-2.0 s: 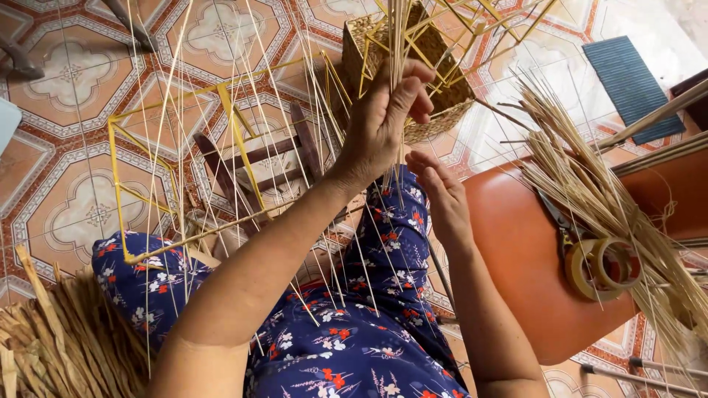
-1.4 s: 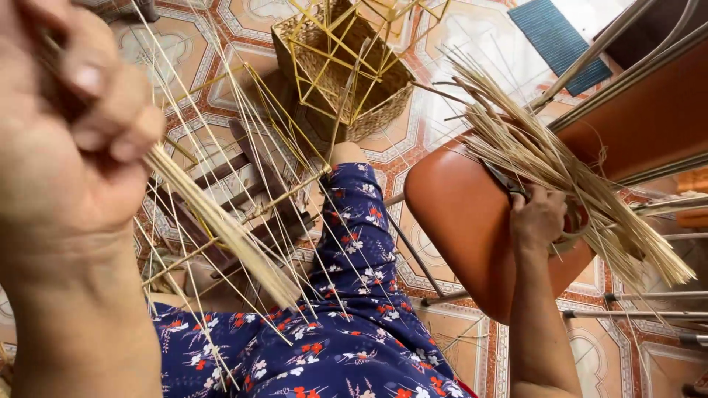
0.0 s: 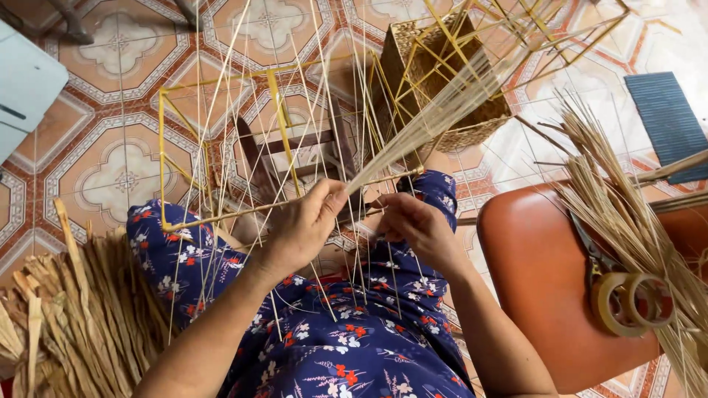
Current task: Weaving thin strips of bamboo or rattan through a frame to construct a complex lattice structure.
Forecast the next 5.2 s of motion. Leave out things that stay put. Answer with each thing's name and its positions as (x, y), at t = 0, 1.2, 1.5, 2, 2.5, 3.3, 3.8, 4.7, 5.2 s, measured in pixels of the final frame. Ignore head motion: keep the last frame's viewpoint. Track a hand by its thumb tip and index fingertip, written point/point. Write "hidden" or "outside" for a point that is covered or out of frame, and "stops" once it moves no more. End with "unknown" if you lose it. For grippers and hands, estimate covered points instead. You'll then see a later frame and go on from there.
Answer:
yellow wire frame strung with thin strips: (282, 142) (294, 148) (298, 144) (295, 151) (279, 153) stops
small bundle of thin bamboo strips: (376, 166) (360, 180) (343, 170) (343, 172) (327, 171) (334, 170) (334, 132) (312, 112) (325, 118)
single thin binding strip: hidden hidden hidden hidden hidden outside (592, 192) (335, 111) (348, 108)
left hand: (342, 194)/(344, 192) (343, 208)/(343, 206) (335, 202)/(334, 201) (333, 202)/(335, 198) (319, 199)/(322, 191) (328, 193)/(332, 184) (336, 147)/(341, 139) (314, 114)/(326, 112) (326, 124)/(334, 122)
right hand: (390, 213)/(379, 205) (355, 221)/(355, 224) (368, 217)/(369, 214) (412, 221)/(406, 223) (647, 258)/(652, 261) outside (693, 56)/(678, 71) (349, 111)/(349, 117) (336, 148)/(335, 107)

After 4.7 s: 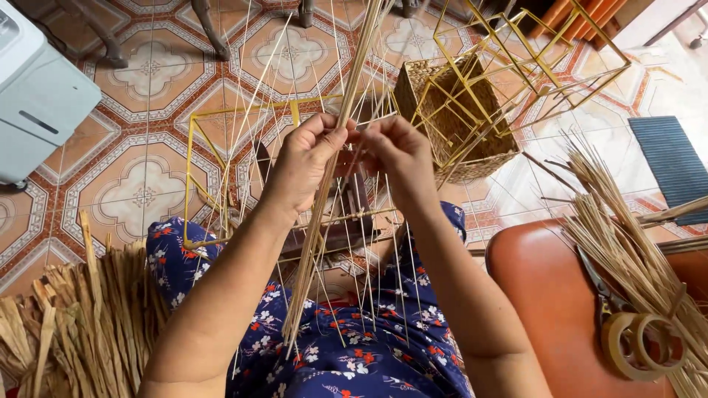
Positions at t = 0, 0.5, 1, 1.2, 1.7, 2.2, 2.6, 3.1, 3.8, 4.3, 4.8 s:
small bundle of thin bamboo strips: (341, 127) (352, 133) (351, 148) (358, 167) (353, 177) (354, 183) (363, 196) (365, 195) (382, 185) (354, 220) (337, 157)
single thin binding strip: (363, 127) (375, 126) (360, 183) (374, 191) hidden hidden hidden hidden hidden hidden hidden
left hand: (343, 129)/(354, 128) (353, 139)/(360, 138) (357, 165)/(357, 166) (355, 180)/(361, 183) (352, 196)/(355, 186) (355, 202)/(357, 192) (360, 213)/(363, 203) (361, 211)/(366, 200) (370, 211)/(368, 199) (360, 129)/(361, 137) (299, 79)/(313, 87)
right hand: (375, 129)/(374, 134) (362, 162)/(362, 123) (370, 183)/(370, 184) (390, 191)/(382, 202) (377, 205)/(381, 202) (365, 212)/(369, 215) (368, 205)/(364, 212) (373, 207)/(378, 207) (360, 218)/(346, 230) (467, 224)/(456, 207) (633, 298)/(654, 300)

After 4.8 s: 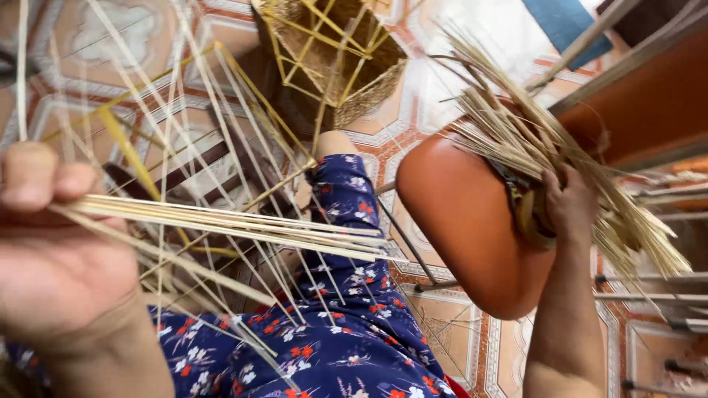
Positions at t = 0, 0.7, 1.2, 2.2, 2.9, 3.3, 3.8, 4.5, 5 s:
yellow wire frame strung with thin strips: (155, 182) (155, 182) (207, 177) outside (54, 253) (61, 250) (39, 210) stops
small bundle of thin bamboo strips: (100, 207) (231, 189) (342, 124) (279, 131) (253, 167) (248, 181) (264, 148) (408, 31) outside
bare yellow wire box frame: (321, 44) (321, 44) (321, 44) (321, 44) (321, 44) (321, 44) (321, 44) (322, 22) (319, 21)
left hand: outside (223, 221)/(233, 202) (108, 315)/(108, 302) outside (79, 295)/(81, 297) (108, 306)/(107, 311) (64, 148)/(60, 138) (272, 34)/(256, 34) (272, 39)/(274, 54)
right hand: (544, 171)/(562, 163) (270, 249)/(258, 201) (347, 163)/(338, 154) (297, 179)/(292, 169) (276, 206)/(276, 199) (271, 211)/(267, 205) (301, 191)/(294, 186) (380, 52)/(384, 44) (382, 5)/(378, 29)

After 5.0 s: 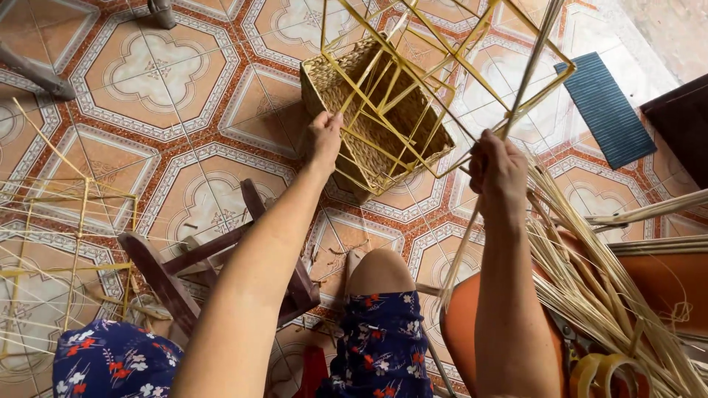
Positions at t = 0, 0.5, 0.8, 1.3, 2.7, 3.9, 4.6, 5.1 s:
small bundle of thin bamboo strips: (507, 130) (577, 137) (508, 129) (523, 149) (449, 134) (604, 256) outside hidden
bare yellow wire box frame: (387, 99) (289, 76) (153, 158) (106, 203) (226, 249) (191, 243) (198, 235) (199, 235)
bare yellow wire box frame: (481, 61) (500, 64) (403, 86) (402, 101) (401, 114) (432, 125) stops
left hand: (338, 113)/(337, 126) (150, 82)/(160, 92) (9, 246)/(23, 246) outside outside/(144, 386) (105, 379)/(42, 387) (110, 380)/(60, 380) (117, 377)/(66, 380)
right hand: (487, 133)/(479, 157) (566, 134)/(546, 153) (495, 130)/(484, 146) (514, 149)/(502, 166) (448, 137)/(428, 144) (607, 271)/(620, 264) (665, 305)/(672, 294) (640, 284)/(657, 274)

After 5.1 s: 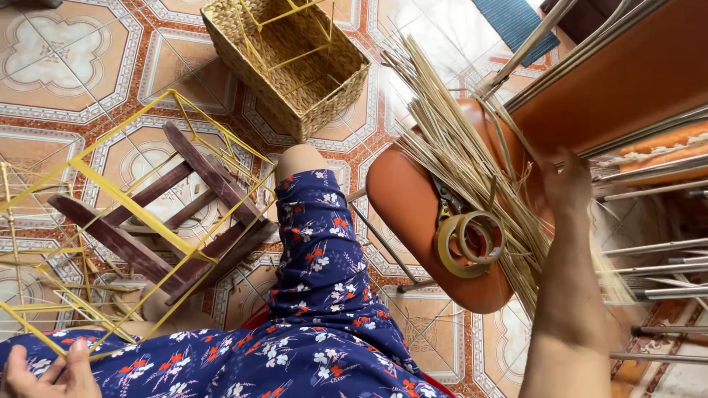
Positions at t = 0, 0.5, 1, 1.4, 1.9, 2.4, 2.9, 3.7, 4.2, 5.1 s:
bare yellow wire box frame: (133, 210) (126, 209) (129, 206) (128, 209) (120, 210) (131, 208) (139, 206) (122, 227) stops
thick bundle of thin bamboo strips: (476, 160) (503, 161) (560, 150) (510, 178) (560, 143) (641, 122) outside (281, 136) (323, 111) (244, 82)
slim bunch of thin bamboo strips: hidden hidden hidden hidden hidden hidden hidden (233, 123) (201, 128) (178, 112)
left hand: (78, 347)/(25, 357) (74, 339)/outside (75, 350)/(69, 336) (66, 355)/(62, 340) (54, 364)/(46, 347) (67, 345)/(48, 335) (48, 340)/(19, 345) (294, 147)/(306, 149) (226, 108)/(237, 97) (256, 135)/(259, 119)
right hand: (550, 162)/(563, 149) (514, 194)/(513, 190) (565, 168)/(562, 158) (510, 194)/(511, 192) (550, 165)/(543, 162) (625, 140)/(617, 139) (652, 122)/(642, 124) (328, 180)/(313, 177) (321, 118)/(305, 106) (278, 146)/(266, 133)

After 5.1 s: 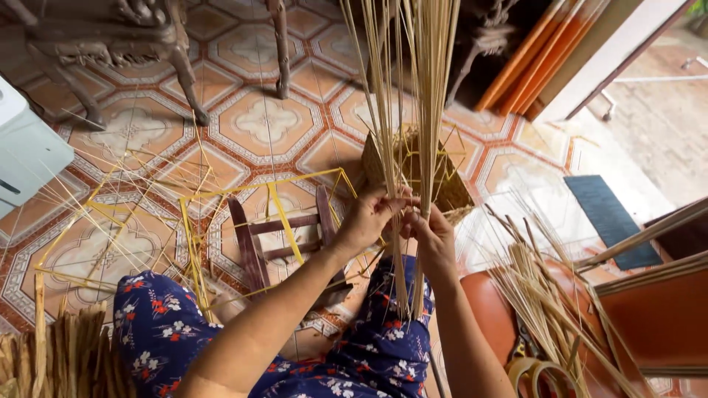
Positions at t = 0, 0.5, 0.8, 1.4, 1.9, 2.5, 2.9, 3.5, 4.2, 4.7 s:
thick bundle of thin bamboo strips: (427, 166) (510, 191) outside (681, 389) (597, 322) (684, 361) (563, 302) (602, 290) (623, 297) (398, 221)
slim bunch of thin bamboo strips: (387, 166) (374, 150) (402, 175) (518, 245) (555, 311) stops
left hand: (404, 200)/(411, 191) (388, 174)/(394, 175) (398, 180)/(404, 181) (525, 263)/(528, 266) (459, 280)/(467, 267) (403, 233)/(413, 235) outside (454, 375)/(459, 373) (445, 321)/(451, 320) (421, 246)/(435, 250)
right hand: (412, 214)/(406, 202) (486, 226)/(478, 211) (684, 378)/(665, 361) (609, 382)/(609, 364) (565, 360)/(563, 351) outside (539, 340)/(523, 325) (589, 337)/(586, 331) (616, 349)/(610, 339) (421, 295)/(402, 286)

